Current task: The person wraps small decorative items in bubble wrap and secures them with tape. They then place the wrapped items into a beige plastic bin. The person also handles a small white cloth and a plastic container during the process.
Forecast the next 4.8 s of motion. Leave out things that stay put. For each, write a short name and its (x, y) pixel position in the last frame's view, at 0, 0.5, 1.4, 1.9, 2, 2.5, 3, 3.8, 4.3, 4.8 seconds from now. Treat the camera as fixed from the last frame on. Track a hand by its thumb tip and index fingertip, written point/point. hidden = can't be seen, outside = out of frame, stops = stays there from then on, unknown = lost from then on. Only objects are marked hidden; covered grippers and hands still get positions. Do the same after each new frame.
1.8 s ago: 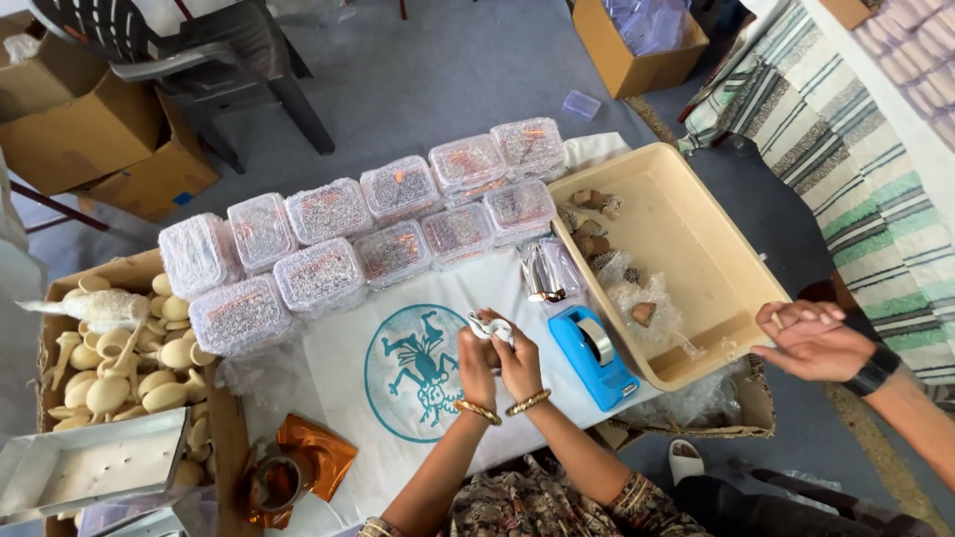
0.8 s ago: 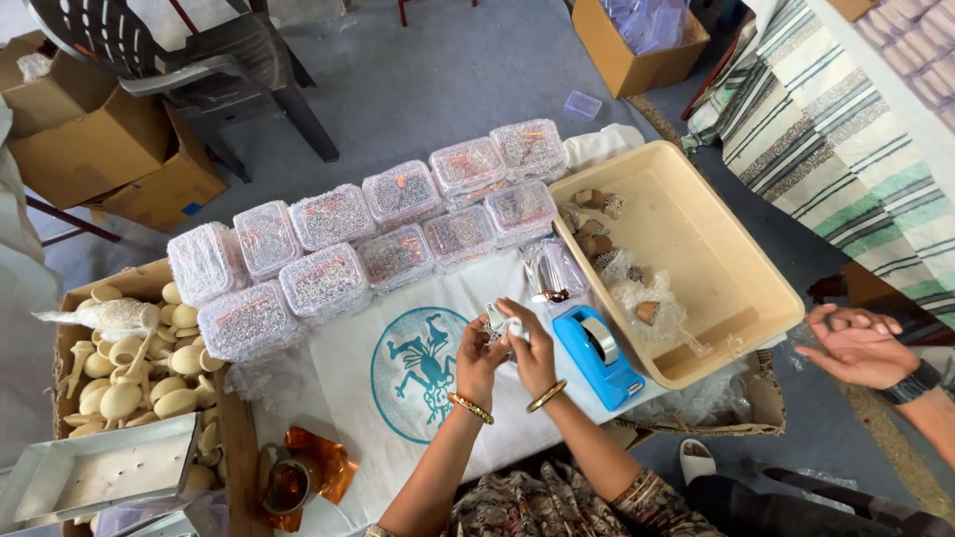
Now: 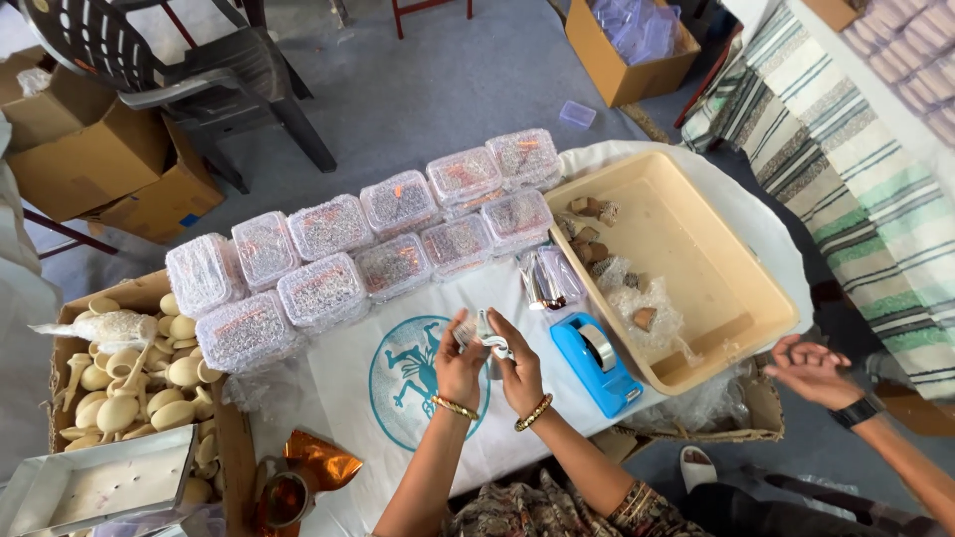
small white cloth: (489, 336) (484, 335) (466, 352) (482, 346) (489, 333) (500, 328) (490, 348) (499, 327) (473, 335) (480, 330)
left hand: (479, 338)/(465, 314) (470, 339)/(469, 341) (466, 342)/(463, 327) (459, 333)/(473, 314) (473, 336)/(473, 318) (488, 336)/(479, 324) (475, 342)/(477, 327) (489, 339)/(479, 327) (476, 335)/(470, 320) (470, 333)/(465, 316)
right hand: (492, 347)/(490, 318) (502, 344)/(482, 310) (491, 359)/(468, 336) (502, 335)/(485, 321) (517, 320)/(501, 304) (488, 350)/(494, 307) (510, 355)/(484, 335) (497, 338)/(492, 322) (503, 348)/(489, 331) (507, 346)/(491, 332)

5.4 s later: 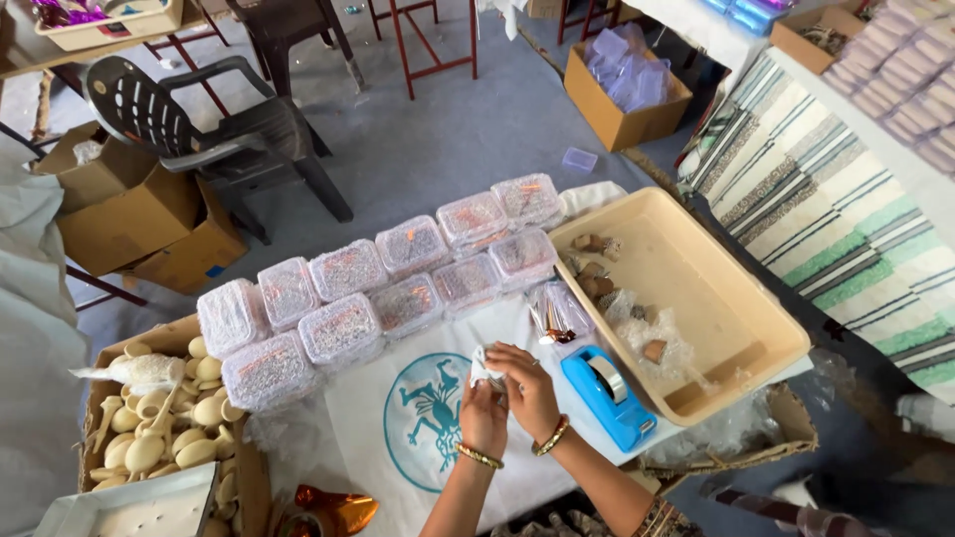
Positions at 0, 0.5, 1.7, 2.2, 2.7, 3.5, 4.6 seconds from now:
small white cloth: (483, 367) (496, 355) (507, 340) (501, 337) (494, 351) (483, 355) (548, 356)
round carved wooden stamp: hidden (494, 373) (486, 345) (480, 350) (468, 349) (468, 353) (455, 382)
left hand: (484, 379)/(484, 359) (473, 365)/(485, 359) (496, 351)/(470, 327) (494, 352)/(476, 332) (475, 350)/(462, 338) (479, 358)/(466, 340) (476, 406)/(472, 384)
right hand: (512, 368)/(491, 357) (503, 358)/(497, 344) (506, 358)/(510, 334) (508, 351)/(508, 325) (500, 372)/(500, 347) (500, 377)/(496, 354) (531, 396)/(529, 367)

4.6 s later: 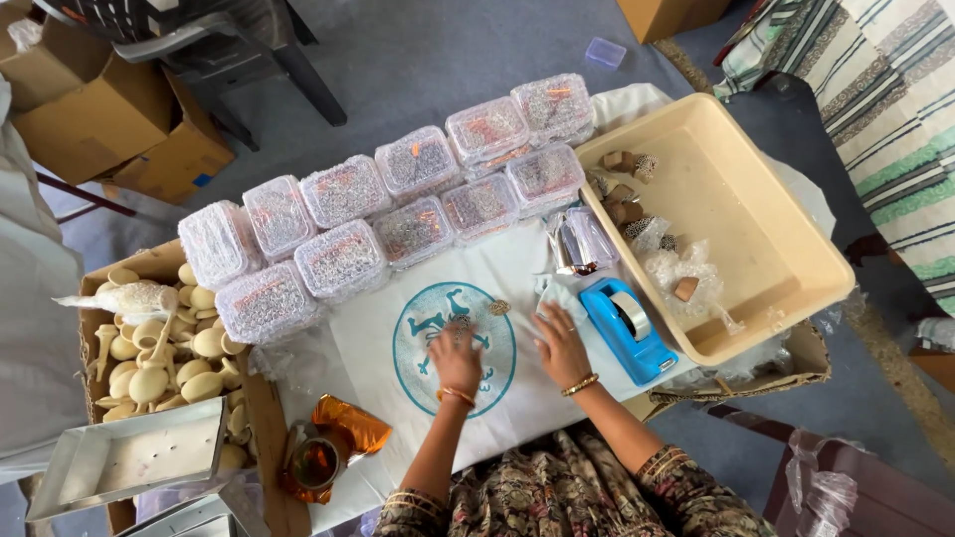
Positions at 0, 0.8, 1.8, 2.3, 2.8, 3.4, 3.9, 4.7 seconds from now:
small white cloth: (558, 300) (558, 305) (558, 305) (556, 299) (533, 337) (544, 329) (509, 333) (723, 285)
left hand: (481, 347)/(477, 325) (435, 465)/(422, 437) (481, 338)/(463, 298) (494, 375)/(475, 347) (480, 328)/(519, 317) (533, 349)/(519, 308) (492, 333)/(491, 326) (524, 355)/(521, 346)
right hand: (539, 339)/(537, 310) (519, 423)/(507, 397) (503, 324)/(482, 298) (558, 333)/(555, 301) (567, 329)/(558, 316) (548, 332)/(552, 320) (520, 358)/(515, 344) (718, 283)/(742, 260)

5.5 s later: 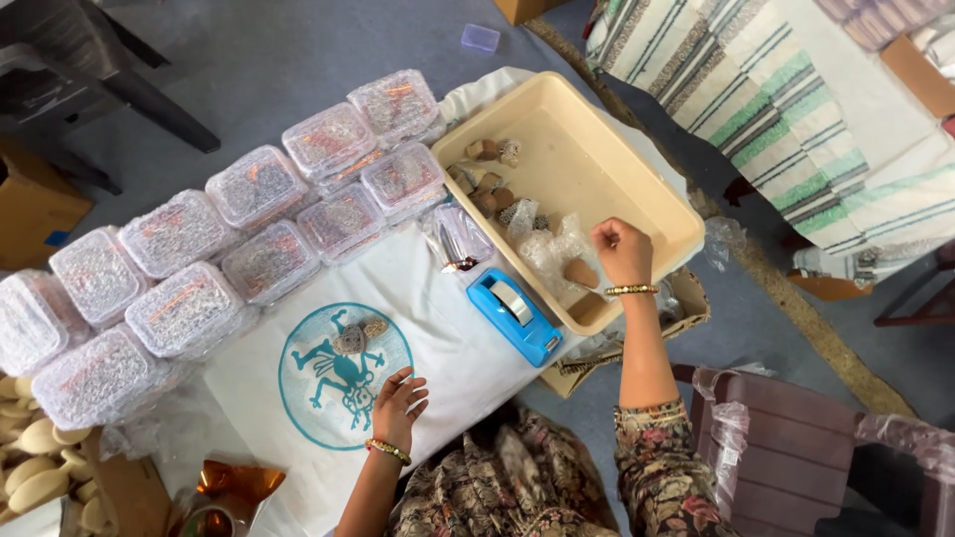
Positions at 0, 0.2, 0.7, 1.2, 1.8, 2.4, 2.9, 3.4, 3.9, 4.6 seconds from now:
crumpled bubble wrap: (561, 258) (561, 258) (564, 266) (572, 275) (572, 275) (569, 258) (571, 277) stops
brown wooden stamp with patterned face: (580, 273) (580, 273) (580, 273) (580, 273) (568, 278) (557, 283) (565, 289) stops
left hand: (409, 381)/(410, 371) (406, 386)/(408, 375) (404, 395)/(406, 384) (422, 384)/(426, 374) (432, 380)/(436, 370) (430, 389)/(434, 379) (433, 399)/(431, 382) (368, 511)/(342, 485) (375, 402)/(347, 365) (387, 364)/(363, 330)
right hand: (598, 233)/(595, 230) (552, 265)/(546, 262) (541, 283)/(534, 277) (617, 262)/(608, 251) (612, 282)/(607, 259) (568, 284)/(555, 272) (569, 236)/(573, 206) (436, 426)/(419, 387) (400, 354)/(379, 323) (395, 348)/(374, 318)

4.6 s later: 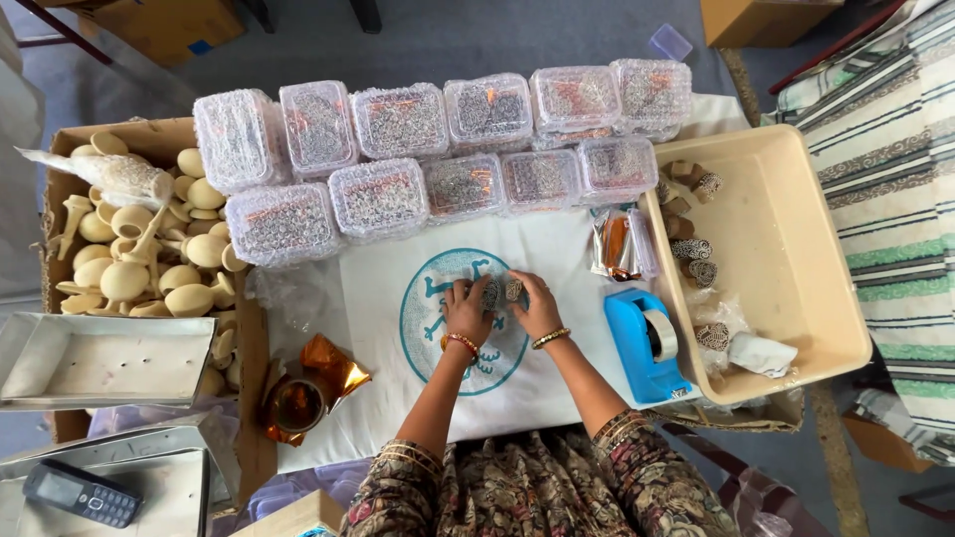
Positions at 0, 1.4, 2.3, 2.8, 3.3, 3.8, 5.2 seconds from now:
round carved wooden stamp: (489, 292) (486, 262) stops
small leaf-shaped wooden stamp: (513, 291) (508, 271) stops
clear plastic container with lid: hidden hidden hidden (378, 445) (510, 324) (505, 328) (494, 313)
left hand: (493, 317)/(488, 276) (346, 523)/(331, 520) (336, 479)/(333, 463) (367, 478)/(328, 437) (501, 358)/(473, 332) (502, 374)/(489, 310) (478, 321)/(469, 308)
right hand: (512, 307)/(509, 271) (460, 379)/(439, 370) (487, 392)/(467, 388) (498, 372)/(486, 358) (535, 338)/(550, 308) (534, 349)/(526, 322) (528, 351)/(546, 317)

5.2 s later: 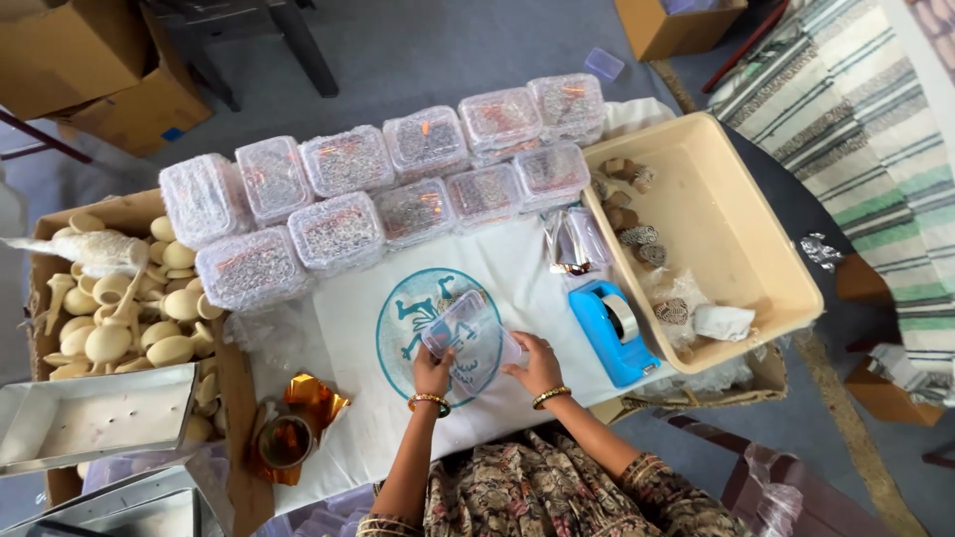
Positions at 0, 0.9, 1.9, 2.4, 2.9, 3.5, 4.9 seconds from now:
small white cloth: (722, 322) (722, 322) (722, 322) (722, 322) (703, 314) (546, 361) (467, 338)
clear plastic container with lid: (469, 340) (472, 319) (470, 317) (457, 306) (457, 306) (457, 306) (470, 310)
left hand: (451, 349)/(441, 338) (451, 316)/(439, 282) (472, 373)/(442, 323) (470, 372)/(442, 327) (476, 372)/(459, 332) (509, 360)/(514, 347) (473, 369)/(446, 322)
right hand: (501, 369)/(512, 333) (491, 309)/(474, 270) (511, 352)/(508, 322) (724, 285)/(729, 275) (718, 316)/(723, 291) (577, 356)/(575, 355) (471, 337)/(466, 333)

